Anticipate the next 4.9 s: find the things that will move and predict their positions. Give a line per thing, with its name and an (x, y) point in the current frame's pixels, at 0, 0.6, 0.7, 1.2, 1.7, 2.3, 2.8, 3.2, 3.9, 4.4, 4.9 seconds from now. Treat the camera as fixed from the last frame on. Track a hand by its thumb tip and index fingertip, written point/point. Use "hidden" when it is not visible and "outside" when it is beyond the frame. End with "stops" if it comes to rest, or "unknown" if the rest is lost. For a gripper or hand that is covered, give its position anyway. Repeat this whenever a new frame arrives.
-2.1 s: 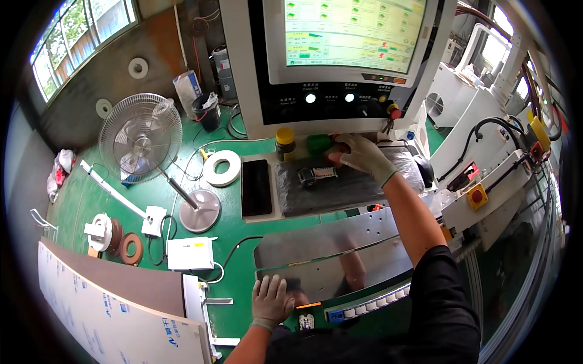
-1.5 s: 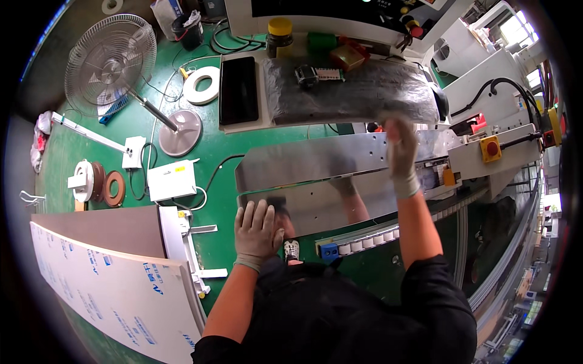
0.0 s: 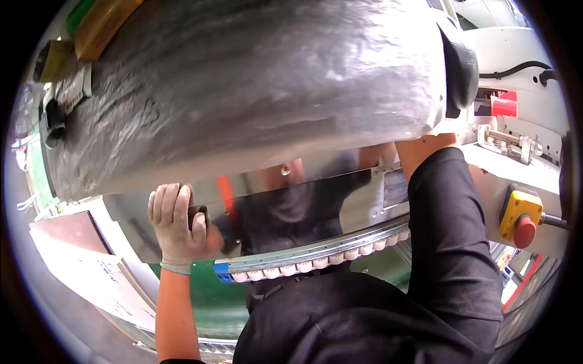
red utility knife: hidden hidden hidden hidden hidden hidden hidden hidden hidden (330, 229) (177, 319)
left hand: (198, 214)/(186, 188) (225, 197)/(216, 177) (236, 212)/(216, 185) (235, 205)/(215, 177) (229, 199)/(210, 173) (224, 193)/(207, 169) (225, 197)/(208, 173) (225, 190)/(209, 172) (217, 171)/(202, 152) (230, 193)/(217, 182) (197, 319)/(196, 315)
right hand: (377, 75)/(374, 68) (376, 88)/(375, 79) (372, 91)/(370, 82) (376, 109)/(376, 99) (371, 108)/(373, 98) (370, 104)/(373, 95) (370, 86)/(374, 77) (360, 48)/(365, 37) (390, 36)/(394, 10) (338, 249)/(339, 202) (176, 322)/(170, 313)

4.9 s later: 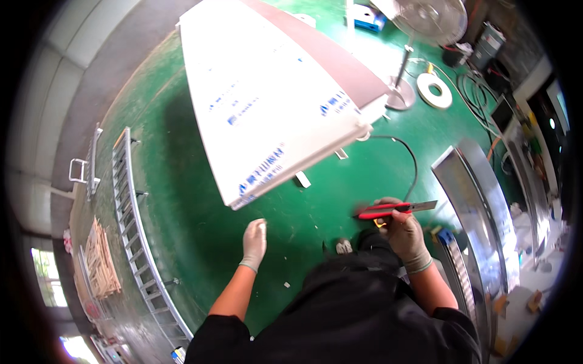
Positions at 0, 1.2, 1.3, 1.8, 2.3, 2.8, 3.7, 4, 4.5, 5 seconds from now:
red utility knife: (394, 210) (263, 230) (249, 244) (233, 282) (235, 231) (220, 220) (219, 205) stops
white panel with blue printed film: (255, 91) (222, 95) (227, 92) (243, 105) (247, 107) (238, 124) (244, 123) stops
left hand: (261, 224)/(263, 221) (232, 179)/(238, 188) (228, 175)/(236, 186) (232, 164)/(240, 172) (211, 182)/(209, 190) (297, 151)/(316, 137) (311, 150)/(327, 144) stops
right hand: (397, 210)/(384, 200) (260, 222)/(260, 224) (244, 236)/(245, 238) (234, 277)/(233, 276) (238, 225)/(237, 222) (226, 221)/(229, 214) (221, 203)/(230, 207) (220, 202)/(230, 207) (221, 201)/(231, 207) (226, 199)/(233, 207)

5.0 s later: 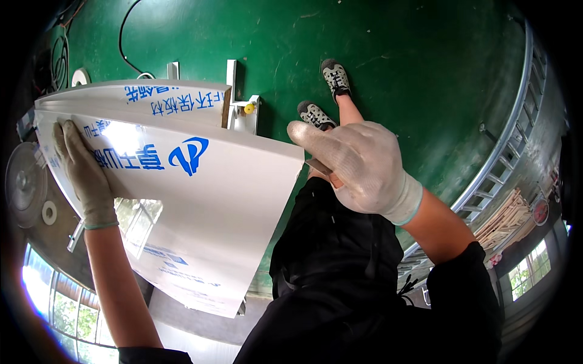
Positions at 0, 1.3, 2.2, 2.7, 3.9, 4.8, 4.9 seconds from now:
red utility knife: (325, 170) (314, 167) (309, 170) (311, 167) (292, 173) (284, 175) (285, 175)
white panel with blue printed film: (173, 232) (172, 235) (175, 234) (175, 235) (158, 233) (156, 236) (155, 236)
right hand: (302, 161)/(294, 127) (315, 150)/(298, 121) (288, 163)/(274, 130) (304, 153)/(288, 127) (287, 166)/(265, 133) (278, 169)/(264, 134) (278, 169)/(264, 134)

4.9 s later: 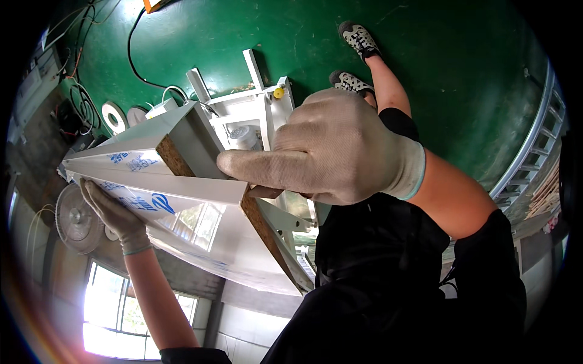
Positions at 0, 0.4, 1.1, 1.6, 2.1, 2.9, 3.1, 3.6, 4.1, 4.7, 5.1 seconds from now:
red utility knife: (270, 193) (273, 190) (270, 196) (270, 207) (268, 199) (273, 199) (272, 193) stops
right hand: (269, 183)/(228, 161) (272, 185)/(229, 159) (272, 178)/(234, 164) (288, 189)/(248, 159) (278, 176)/(242, 143) (287, 177)/(253, 154) (266, 161)/(235, 144) (281, 173)/(239, 156) (281, 149)/(234, 146) (259, 161)/(211, 162) (272, 173)/(228, 166)

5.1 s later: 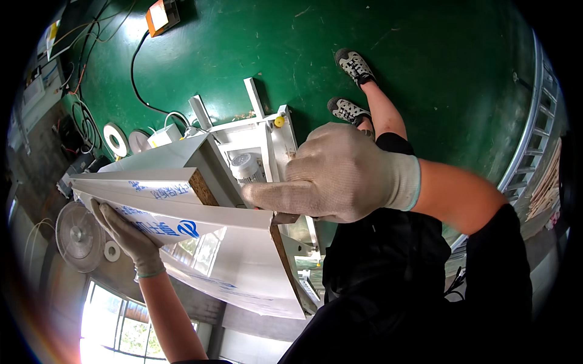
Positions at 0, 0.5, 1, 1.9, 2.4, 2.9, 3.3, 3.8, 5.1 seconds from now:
red utility knife: (288, 218) (285, 219) (285, 217) (280, 213) (269, 206) (288, 212) (286, 220) (281, 227) (286, 206)
right hand: (288, 201)/(252, 195) (276, 196)/(242, 186) (274, 207)/(241, 195) (264, 197)/(243, 195) (285, 182)/(286, 178) (282, 210)/(248, 187) (280, 211)/(253, 195) (281, 210)/(253, 188) (292, 181)/(263, 170)

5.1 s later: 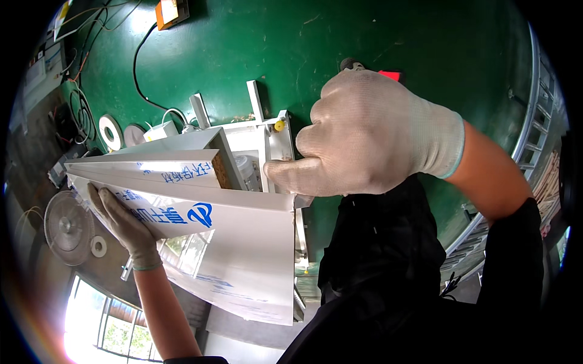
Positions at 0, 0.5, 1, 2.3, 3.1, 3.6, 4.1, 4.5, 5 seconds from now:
red utility knife: (304, 200) (311, 202) (316, 198) (310, 198) (324, 175) (325, 183) (323, 119) (284, 175) (264, 177)
white panel with blue printed film: (210, 258) (208, 261) (207, 260) (207, 262) (200, 262) (205, 257) (203, 268) (209, 267) (209, 267)
left hand: (100, 195)/(94, 182) (101, 196)/(94, 183) (104, 196)/(94, 185) (102, 195)/(94, 183) (109, 192)/(96, 183) (110, 192)/(96, 184) (114, 196)/(99, 187) (106, 204)/(94, 188) (101, 201)/(93, 183)
right hand: (310, 176)/(284, 163) (299, 193)/(269, 175) (323, 191)/(291, 171) (337, 164)/(326, 149) (316, 207)/(283, 182) (328, 198)/(300, 184) (289, 109)/(280, 111) (287, 168)/(236, 150) (266, 171)/(225, 147)

